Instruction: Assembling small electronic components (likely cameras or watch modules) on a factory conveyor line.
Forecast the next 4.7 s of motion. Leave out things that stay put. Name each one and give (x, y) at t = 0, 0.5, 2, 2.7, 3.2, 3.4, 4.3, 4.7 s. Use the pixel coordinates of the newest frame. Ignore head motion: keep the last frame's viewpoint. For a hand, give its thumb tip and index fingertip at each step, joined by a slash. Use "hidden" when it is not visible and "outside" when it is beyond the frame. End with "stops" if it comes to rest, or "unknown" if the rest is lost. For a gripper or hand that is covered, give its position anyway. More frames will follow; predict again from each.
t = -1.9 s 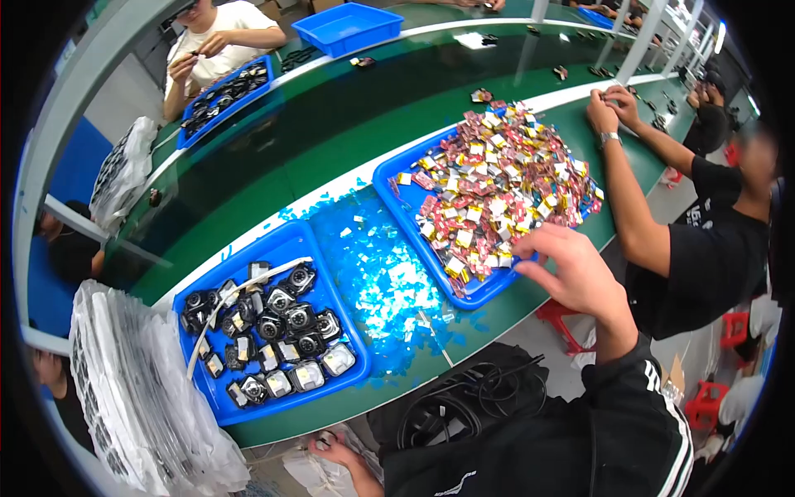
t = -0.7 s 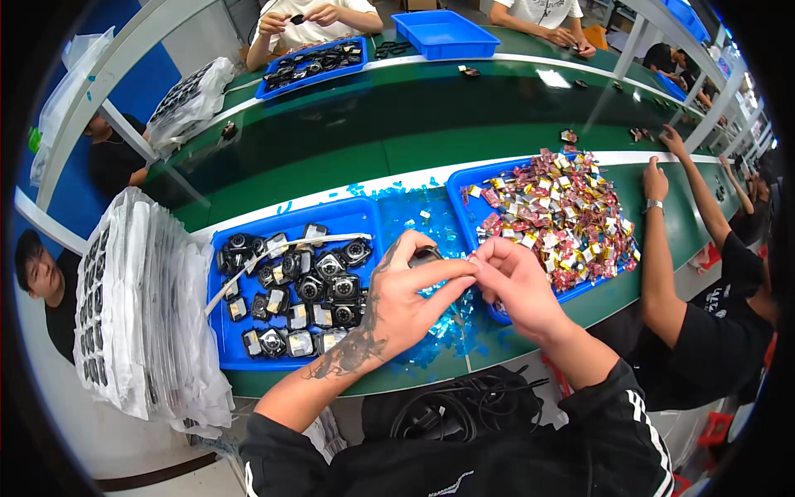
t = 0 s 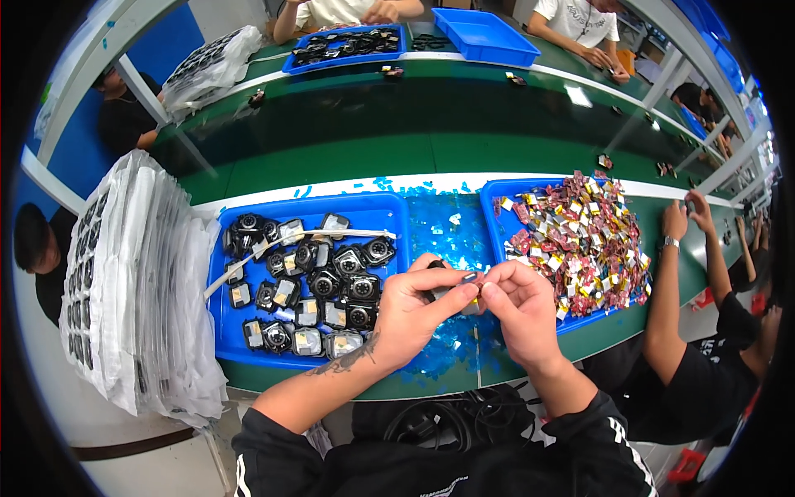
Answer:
black camera housing: (437, 276) (417, 280) (423, 267) (464, 269) (470, 267) (468, 268) (447, 256) (459, 280)
red circuit board with battery: (475, 292) (493, 292) (471, 317) (466, 299) (470, 298) (469, 301) (454, 291) (469, 310)
left hand: (470, 294)/(475, 280) (465, 303)/(462, 293) (440, 271)/(441, 240) (455, 295)/(463, 253) (454, 297)/(461, 254) (456, 300)/(462, 255) (436, 274)/(431, 225) (448, 307)/(472, 288)
right hand: (485, 289)/(483, 287) (484, 298)/(483, 278) (484, 299)/(485, 286) (468, 282)/(473, 274) (465, 287)/(468, 279) (465, 286)/(470, 283) (464, 314)/(470, 290) (481, 314)/(478, 300)

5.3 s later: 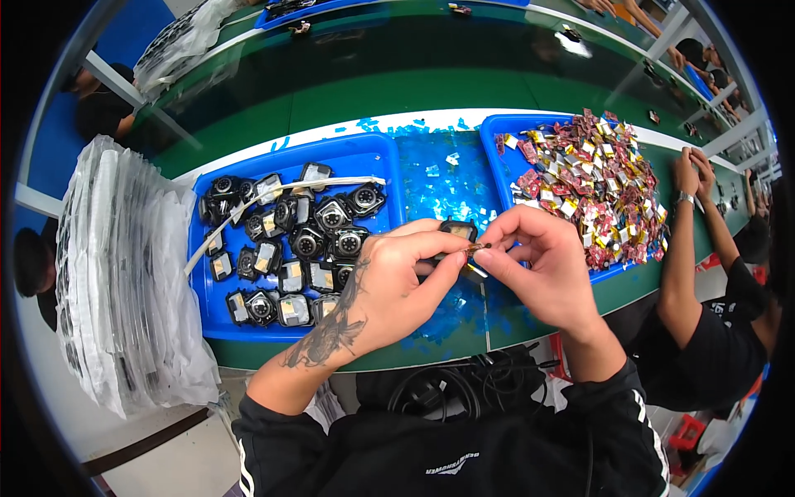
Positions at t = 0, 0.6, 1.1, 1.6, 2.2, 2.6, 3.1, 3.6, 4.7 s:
black camera housing: (456, 234) (457, 207) (463, 211) (423, 85) (470, 53) stops
red circuit board with battery: (476, 253) (467, 236) (466, 242) (434, 104) (476, 68) stops
black camera housing: (365, 199) (365, 199) (365, 199) (377, 196) (392, 192) (403, 215) (399, 214) (386, 210) (408, 222)
red circuit board with battery: hidden hidden hidden hidden hidden hidden hidden (518, 148) (453, 214)
left hand: (454, 257)/(465, 241) (454, 253)/(468, 201) (451, 245)/(452, 188) (398, 201)/(381, 174) (374, 183)/(387, 181) (415, 214)/(411, 194) (402, 207)/(399, 194) (395, 201)/(389, 174) (448, 233)/(449, 229)
right hand: (476, 255)/(481, 247) (482, 241)/(495, 222) (471, 238)/(491, 206) (449, 108)/(456, 76) (486, 87)/(487, 81) (432, 225)/(434, 210) (516, 179)/(519, 163) (537, 147)/(533, 138) (490, 223)/(476, 195)

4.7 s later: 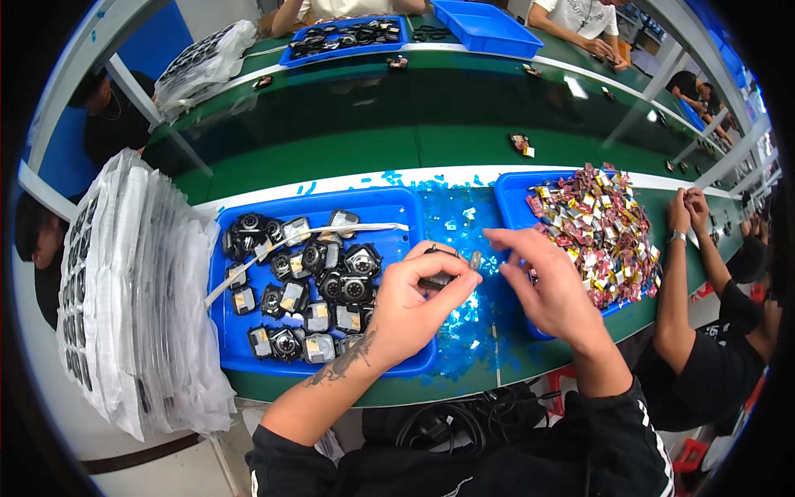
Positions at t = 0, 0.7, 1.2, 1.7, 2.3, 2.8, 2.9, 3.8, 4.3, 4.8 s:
black camera housing: (436, 271) (447, 251) (474, 256) (479, 258) (476, 259) (466, 248) (466, 246) (457, 280) (467, 271) (472, 271)
red circuit board with battery: (476, 265) (476, 305) (485, 293) (500, 296) (493, 303) (480, 286) (484, 281) (481, 276) (480, 276) (488, 268)
left hand: (471, 281)/(471, 277) (445, 261)/(451, 225) (465, 281)/(474, 236) (467, 285)/(469, 237) (463, 284)/(470, 238) (450, 263)/(454, 220) (448, 260)/(451, 215) (480, 292)/(487, 267) (471, 297)/(473, 253) (471, 293)/(455, 247)
right hand: (506, 272)/(495, 247) (478, 287)/(476, 273) (483, 271)/(487, 263) (479, 276)/(484, 269) (482, 275)/(498, 274) (496, 274)/(508, 261) (485, 287)/(494, 269) (494, 280)/(505, 263) (486, 282)/(503, 255) (485, 284)/(503, 251)

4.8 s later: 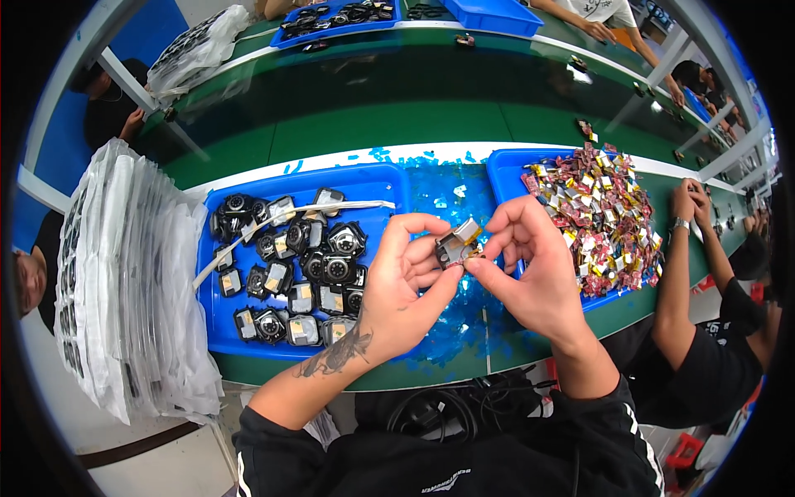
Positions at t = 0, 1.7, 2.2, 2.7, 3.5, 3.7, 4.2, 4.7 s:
black camera housing: (452, 248) (508, 112) stops
red circuit board with battery: (468, 246) (502, 107) stops
black camera housing: hidden (406, 242) (430, 244) (438, 265) (444, 298) (443, 299) (439, 288) (435, 277)
red circuit board with battery: hidden hidden hidden (518, 253) (488, 314) (492, 298) (481, 284) (470, 285)
left hand: (457, 273)/(440, 224) (377, 221)/(417, 213) (433, 241)/(433, 226) (464, 271)/(461, 254) (487, 313)/(485, 304) (483, 310)/(483, 301) (474, 297)/(476, 288) (476, 280)/(477, 283)
right hand: (473, 264)/(492, 229) (427, 275)/(421, 248) (559, 182)/(562, 181) (534, 259)/(540, 233) (488, 285)/(491, 280) (488, 287)/(493, 282) (482, 282)/(486, 276) (497, 265)/(484, 248)

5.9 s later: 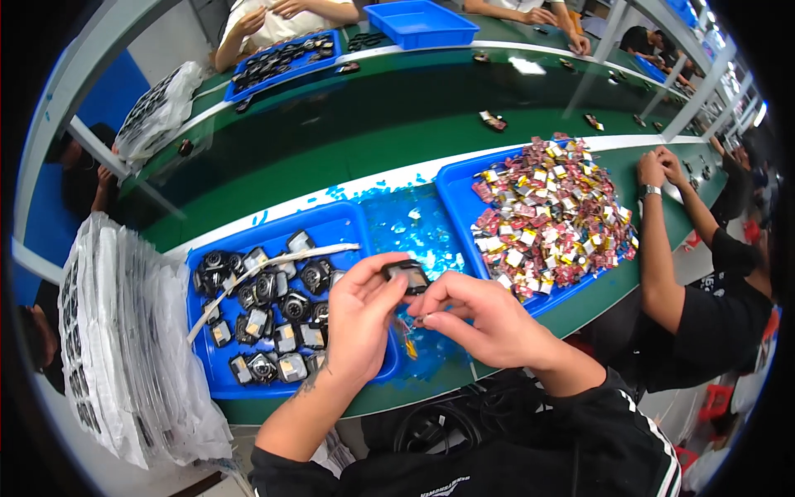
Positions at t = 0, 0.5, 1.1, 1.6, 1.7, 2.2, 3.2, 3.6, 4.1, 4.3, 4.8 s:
black camera housing: (406, 276) (411, 279) (419, 270) (425, 273) (426, 272) (429, 280) (424, 292) (430, 293) (431, 318) (436, 287) (433, 283)
red circuit board with battery: (406, 333) (416, 315) (437, 306) hidden hidden hidden (448, 314) (454, 309) (440, 305) (435, 297) (430, 294)
left hand: (402, 274)/(405, 252) (419, 287)/(411, 270) (419, 290)/(422, 249) (424, 303)/(420, 254) (423, 303)/(420, 252) (423, 305)/(423, 258) (431, 306)/(444, 281) (444, 314)/(445, 292) (443, 318)/(445, 309) (442, 311)/(445, 283) (439, 305)/(431, 257)
right hand: (432, 325)/(429, 314) (435, 290)/(434, 277) (441, 278)/(438, 266) (443, 292)/(442, 281) (441, 291)/(441, 279) (438, 290)/(470, 276) (465, 299)/(462, 288) (466, 299)/(466, 297) (466, 313)/(471, 298) (460, 306)/(475, 281) (456, 297)/(472, 265)

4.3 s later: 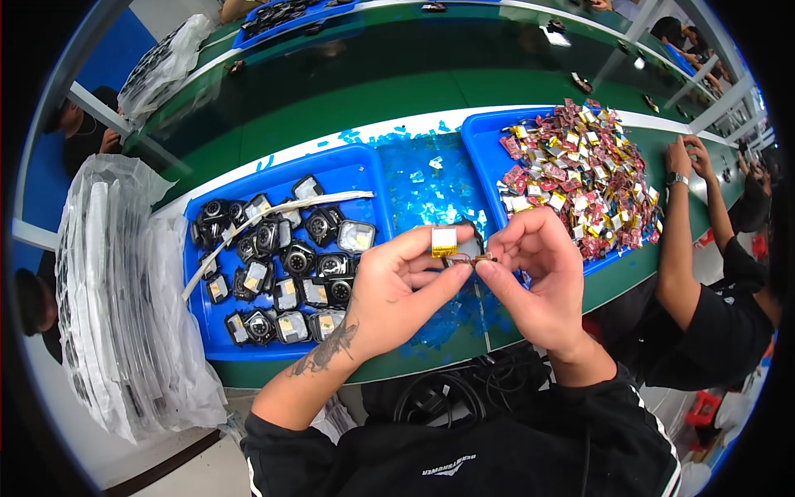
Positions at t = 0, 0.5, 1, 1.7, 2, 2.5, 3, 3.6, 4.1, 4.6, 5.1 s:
black camera housing: (465, 244) (462, 239) (465, 244) (421, 79) (434, 88) (449, 66) stops
red circuit board with battery: (462, 256) (456, 251) (457, 255) (416, 84) (428, 89) (444, 64) stops
black camera housing: (356, 236) (356, 236) (356, 236) (356, 236) (356, 236) (353, 223) (380, 215) (395, 213) (393, 221) (416, 228) (406, 229)
red circuit board with battery: hidden hidden hidden hidden hidden hidden hidden (490, 233) (450, 257) (462, 260) (457, 271)
left hand: (463, 272)/(468, 241) (460, 265)/(455, 209) (460, 263)/(462, 221) (451, 246)/(433, 207) (489, 294)/(496, 274) (342, 241)/(275, 207) (397, 198)/(412, 187) (453, 256)/(445, 208) (444, 246)/(444, 230) (460, 262)/(459, 245) (448, 252)/(449, 243)
right hand: (484, 268)/(503, 242) (479, 258)/(500, 222) (484, 263)/(493, 198) (426, 96)/(432, 69) (443, 87)/(447, 66) (361, 223)/(358, 206) (515, 150)/(527, 142) (503, 215)/(496, 196) (453, 274)/(463, 249) (469, 231)/(477, 224) (467, 251)/(477, 246)

